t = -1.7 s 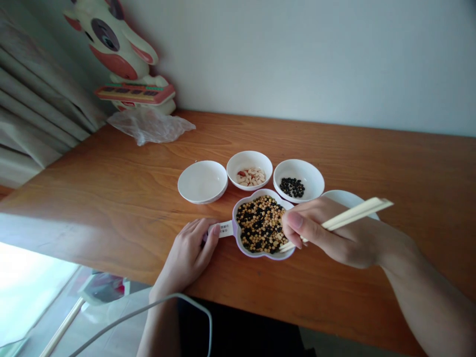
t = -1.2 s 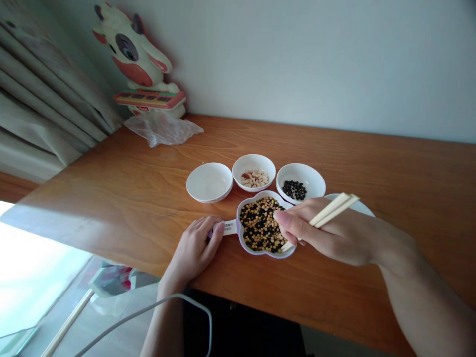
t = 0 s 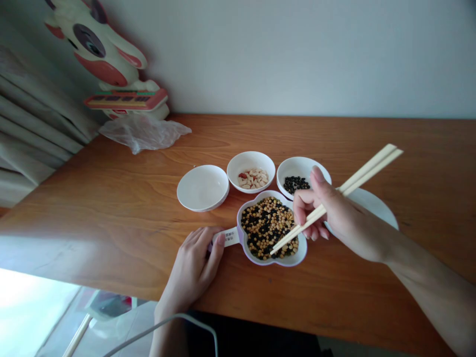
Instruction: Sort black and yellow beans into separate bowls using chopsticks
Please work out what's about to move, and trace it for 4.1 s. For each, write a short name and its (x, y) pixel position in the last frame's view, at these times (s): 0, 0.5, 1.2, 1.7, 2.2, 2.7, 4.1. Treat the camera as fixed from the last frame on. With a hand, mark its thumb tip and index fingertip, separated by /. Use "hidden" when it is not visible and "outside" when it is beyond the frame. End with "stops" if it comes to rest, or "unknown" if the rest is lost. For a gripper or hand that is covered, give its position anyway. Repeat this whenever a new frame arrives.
pair of wooden chopsticks: (336, 198) (325, 203) (323, 206) (369, 179) (390, 165) (372, 224) (360, 242)
right hand: (316, 171)/(306, 229) (305, 182)/(300, 232) (292, 189)/(297, 235) (371, 132)/(335, 196) (408, 115)/(351, 171) (319, 220)/(318, 243) (313, 240)/(311, 260)

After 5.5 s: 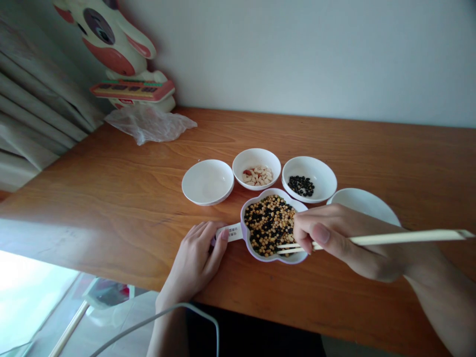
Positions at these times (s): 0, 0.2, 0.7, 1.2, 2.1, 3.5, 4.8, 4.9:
pair of wooden chopsticks: (373, 240) (378, 238) (383, 226) (384, 230) (380, 253) (378, 249) (386, 247) (372, 245)
left hand: (226, 232)/(230, 235) (226, 233)/(229, 235) (226, 233)/(228, 236) (228, 232)/(231, 234) (226, 232)/(225, 242) (227, 233)/(230, 234) (226, 231)/(224, 245) (226, 230)/(225, 243)
right hand: (312, 233)/(314, 256) (315, 231)/(320, 255) (327, 227)/(336, 243) (322, 226)/(334, 241) (322, 242)/(323, 262) (306, 242)/(314, 262) (319, 238)/(314, 267) (318, 235)/(313, 265)

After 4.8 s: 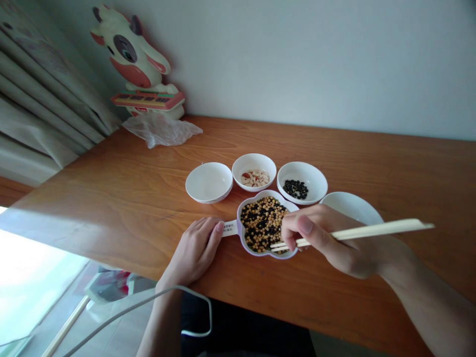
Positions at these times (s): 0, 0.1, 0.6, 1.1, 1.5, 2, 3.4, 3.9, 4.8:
pair of wooden chopsticks: (351, 234) (341, 233) (336, 233) (328, 221) (337, 226) (340, 229) (376, 248) (374, 236) (351, 250)
right hand: (295, 224)/(297, 256) (295, 222)/(297, 255) (291, 222)/(295, 251) (288, 212)/(293, 246) (281, 229)/(304, 243) (286, 227)/(299, 246) (350, 224)/(334, 248) (354, 212)/(336, 225) (358, 226)/(326, 257)

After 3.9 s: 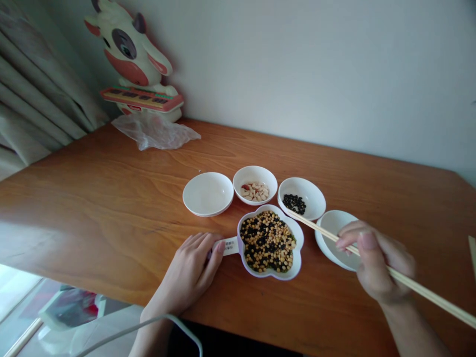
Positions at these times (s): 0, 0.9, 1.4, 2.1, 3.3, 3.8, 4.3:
pair of wooden chopsticks: (379, 264) (357, 276) (356, 280) (355, 283) (355, 284) stops
right hand: (359, 237)/(341, 249) (366, 254)/(330, 280) (351, 258)/(324, 284) (367, 265)/(326, 287) (366, 267)/(328, 288) (356, 267)/(325, 289) (358, 266)/(328, 291)

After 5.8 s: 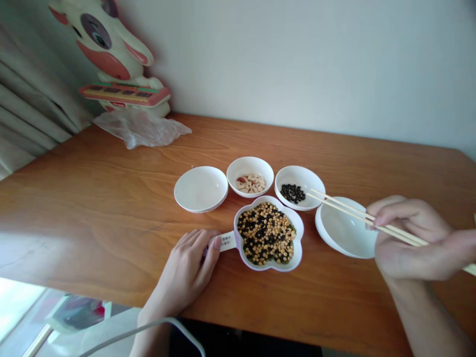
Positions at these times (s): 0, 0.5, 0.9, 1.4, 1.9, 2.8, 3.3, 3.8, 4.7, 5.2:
pair of wooden chopsticks: (393, 231) (349, 273) (355, 244) (334, 173) (326, 180) (326, 179) (361, 158) (415, 141) (296, 161) (329, 158)
white bowl with peanuts: (250, 178) (250, 178) (250, 178) (250, 178) (250, 178) (250, 178) (250, 178) (250, 178) (251, 177) (277, 155)
left hand: (219, 242)/(216, 253) (219, 241)/(218, 250) (217, 242)/(225, 235) (220, 243)/(224, 240) (220, 241)/(221, 243) (221, 242)/(223, 244) (221, 241)/(223, 243) (194, 224)/(196, 223) (211, 247)/(215, 248) (214, 248)/(217, 245)
right hand: outside/(382, 231) (310, 248)/(306, 254) (316, 230)/(315, 225) (298, 166)/(302, 201) (290, 172)/(306, 204) (296, 172)/(305, 205) (318, 142)/(308, 187) (367, 104)/(328, 167) (267, 165)/(271, 156) (295, 157)/(302, 150)

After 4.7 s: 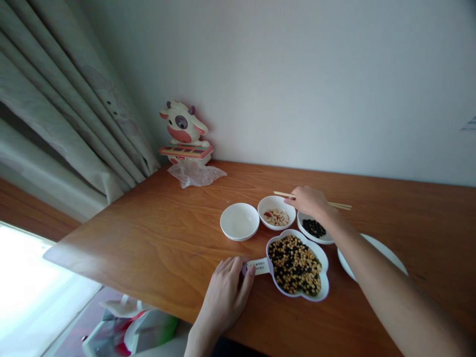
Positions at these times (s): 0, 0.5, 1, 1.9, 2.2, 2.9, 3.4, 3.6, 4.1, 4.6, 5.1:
pair of wooden chopsticks: (312, 200) (340, 197) (353, 212) (386, 249) (364, 233) (327, 211) (315, 214) (318, 216) (344, 209) (374, 195) (380, 214)
white bowl with peanuts: (276, 212) (296, 194) (324, 198) (379, 206) stops
white bowl with black beans: (317, 226) (317, 226) (317, 226) (317, 226) (313, 217) (286, 209) (275, 215) stops
empty white bowl: (372, 262) (372, 262) (372, 262) (376, 265) (360, 247) (326, 225) (316, 223) stops
left hand: (252, 269)/(253, 271) (252, 270)/(254, 269) (252, 272)/(250, 267) (253, 270)/(250, 270) (254, 271)/(252, 272) (253, 269)/(254, 268) (254, 269)/(253, 268) (254, 269)/(253, 267) (253, 270)/(253, 266) (253, 268)/(254, 261) (253, 261)/(248, 276)
right hand: (289, 202)/(291, 195) (311, 196)/(316, 190) unknown

